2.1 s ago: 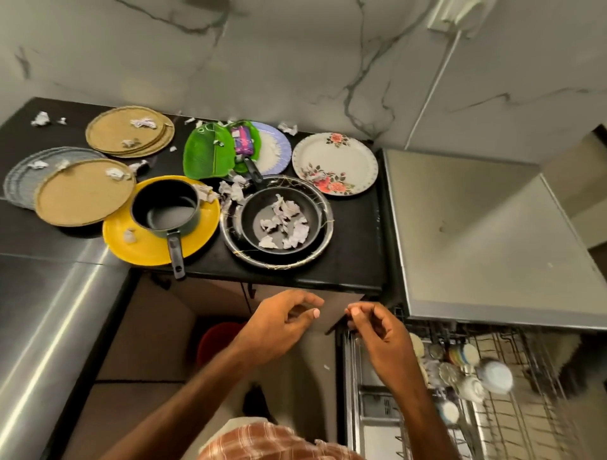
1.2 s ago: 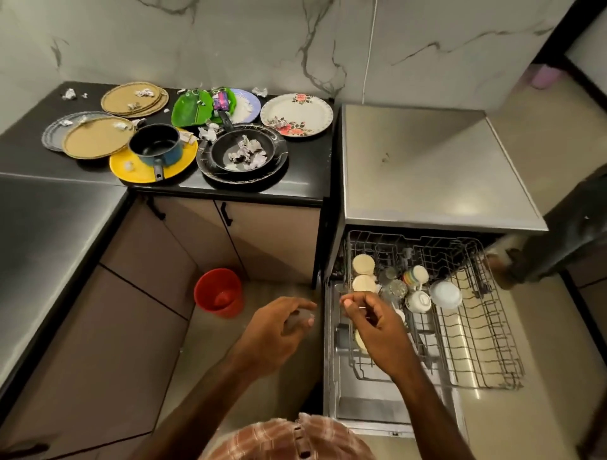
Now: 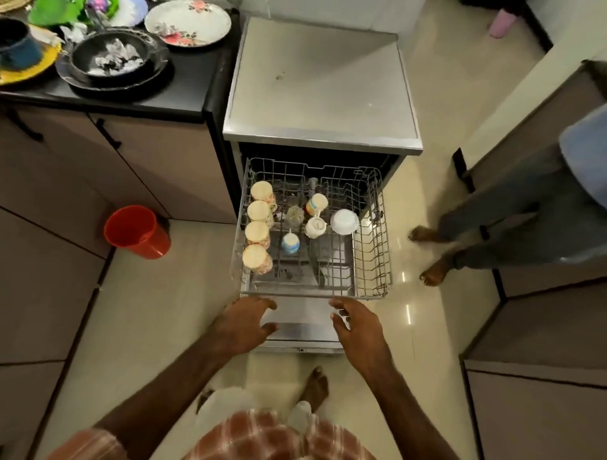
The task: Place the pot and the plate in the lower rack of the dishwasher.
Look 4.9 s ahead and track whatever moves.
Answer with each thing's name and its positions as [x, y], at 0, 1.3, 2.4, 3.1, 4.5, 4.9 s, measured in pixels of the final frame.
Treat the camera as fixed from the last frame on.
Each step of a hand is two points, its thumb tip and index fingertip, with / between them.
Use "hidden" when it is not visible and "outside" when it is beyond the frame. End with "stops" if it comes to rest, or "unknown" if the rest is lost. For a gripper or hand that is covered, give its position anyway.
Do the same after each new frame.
upper wire dishwasher rack: [313, 230] [311, 202] [309, 166] [315, 168] stops
lower wire dishwasher rack: hidden hidden [309, 189] [306, 206] [306, 247] [307, 238]
left hand: [278, 322]/[276, 301] [271, 260]/[282, 250] [280, 180]/[286, 174] [286, 226]/[286, 207] [292, 309]/[298, 283] [303, 259]/[294, 230]
right hand: [333, 316]/[330, 302] [353, 265]/[341, 254] [345, 186]/[337, 179] [321, 216]/[314, 202] [315, 292]/[313, 285] [310, 248]/[318, 230]

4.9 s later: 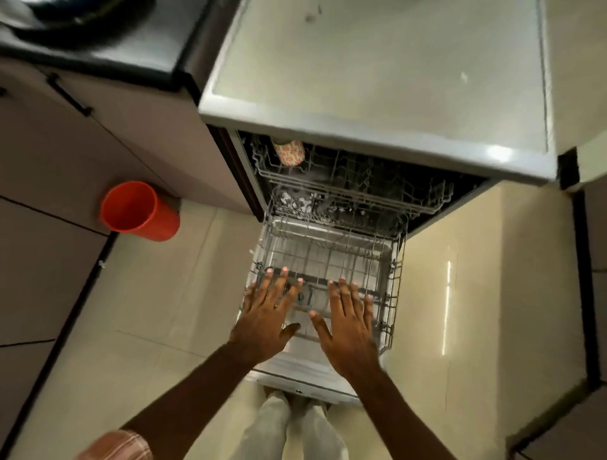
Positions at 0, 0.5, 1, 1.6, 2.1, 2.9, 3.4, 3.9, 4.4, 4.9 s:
left hand: [302, 323]/[297, 276] [233, 313]/[178, 221] outside outside outside outside outside outside outside outside
right hand: [314, 311]/[334, 280] [271, 282]/[312, 203] outside/[57, 181] outside outside outside outside outside outside outside

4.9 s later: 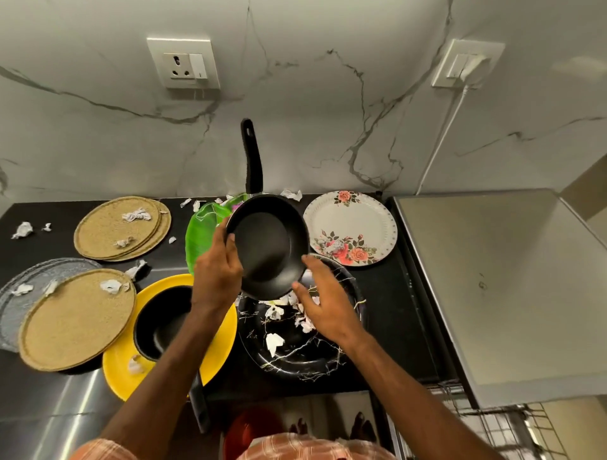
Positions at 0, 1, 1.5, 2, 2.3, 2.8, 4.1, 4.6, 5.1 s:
blue frying pan with black interior: [267, 247] outside outside [510, 412] [497, 382] [495, 377] stops
left hand: [233, 237]/[229, 216] outside outside [510, 421]/[513, 416] [492, 396]/[497, 388] [493, 384]/[490, 378] outside outside/[498, 409] [311, 395]/[285, 361]
right hand: [294, 282]/[303, 255] outside outside outside outside/[572, 451] [561, 450]/[555, 441] outside outside/[568, 414] [394, 402]/[395, 353]

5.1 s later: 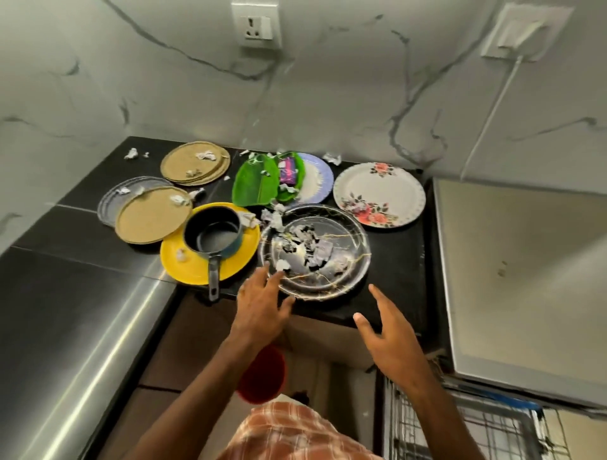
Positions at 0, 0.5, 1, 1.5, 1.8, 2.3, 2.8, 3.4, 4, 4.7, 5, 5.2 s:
blue saucepan with black handle: [213, 232] [213, 228] [391, 235] outside outside outside [533, 432] [532, 427] stops
left hand: [294, 297]/[281, 268] [215, 269]/[204, 251] [346, 279]/[352, 248] outside outside outside [538, 430]/[534, 429] [542, 430]/[535, 429] outside [570, 451]/[582, 417] [440, 383]/[442, 357] [377, 345]/[376, 326]
right hand: [357, 315]/[372, 283] [305, 280]/[320, 250] [433, 271]/[433, 268] outside outside outside outside outside outside outside [493, 394]/[490, 372] [421, 363]/[416, 349]

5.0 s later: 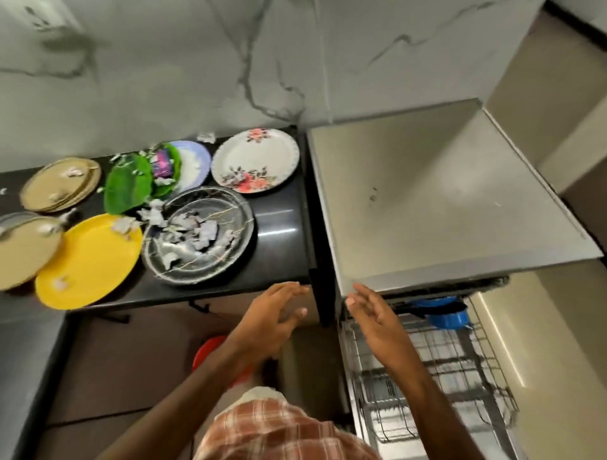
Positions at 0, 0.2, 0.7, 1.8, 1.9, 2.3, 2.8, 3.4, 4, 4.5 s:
black marble-patterned plate: [198, 235] [198, 235] [198, 235] [193, 236] [187, 236] [197, 239] [195, 237] [278, 251] [489, 377] [487, 417]
bunch of crumpled paper scraps: [190, 233] [190, 233] [190, 233] [177, 222] [170, 214] [146, 201] [153, 205] [153, 205] hidden hidden
left hand: [304, 311]/[306, 288] [250, 300]/[250, 283] [198, 285]/[196, 267] [196, 248]/[210, 227] [192, 237]/[205, 216] [171, 194]/[168, 180] [202, 207]/[208, 189] [243, 185]/[244, 201] [448, 321]/[456, 323] [471, 360]/[485, 369]
right hand: [347, 303]/[350, 286] [294, 300]/[295, 290] [226, 256]/[237, 259] [220, 239]/[215, 237] [218, 238]/[213, 237] [234, 238]/[229, 239] [238, 239]/[230, 241] [343, 263]/[337, 255] outside/[572, 452] outside

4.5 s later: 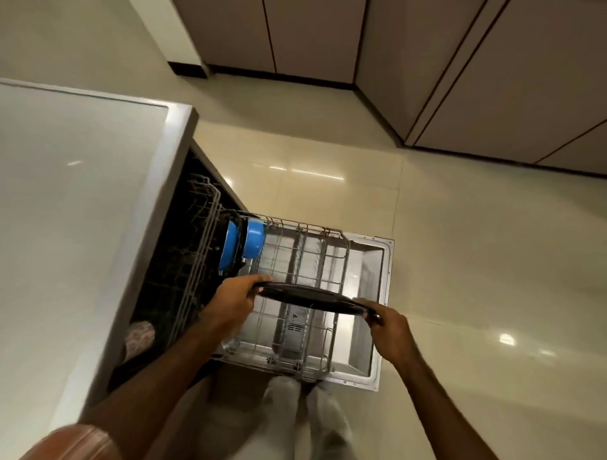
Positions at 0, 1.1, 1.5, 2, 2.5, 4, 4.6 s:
black marble-patterned plate: [315, 299] [311, 231] [312, 229] [298, 222] stops
left hand: [257, 289]/[272, 279] [266, 222]/[272, 219] [268, 221]/[274, 212] [276, 231]/[270, 203] [286, 243]/[271, 205] outside outside
right hand: [367, 316]/[355, 303] [356, 237]/[346, 227] [353, 239]/[346, 227] [338, 234]/[356, 216] [319, 241]/[341, 209] outside outside

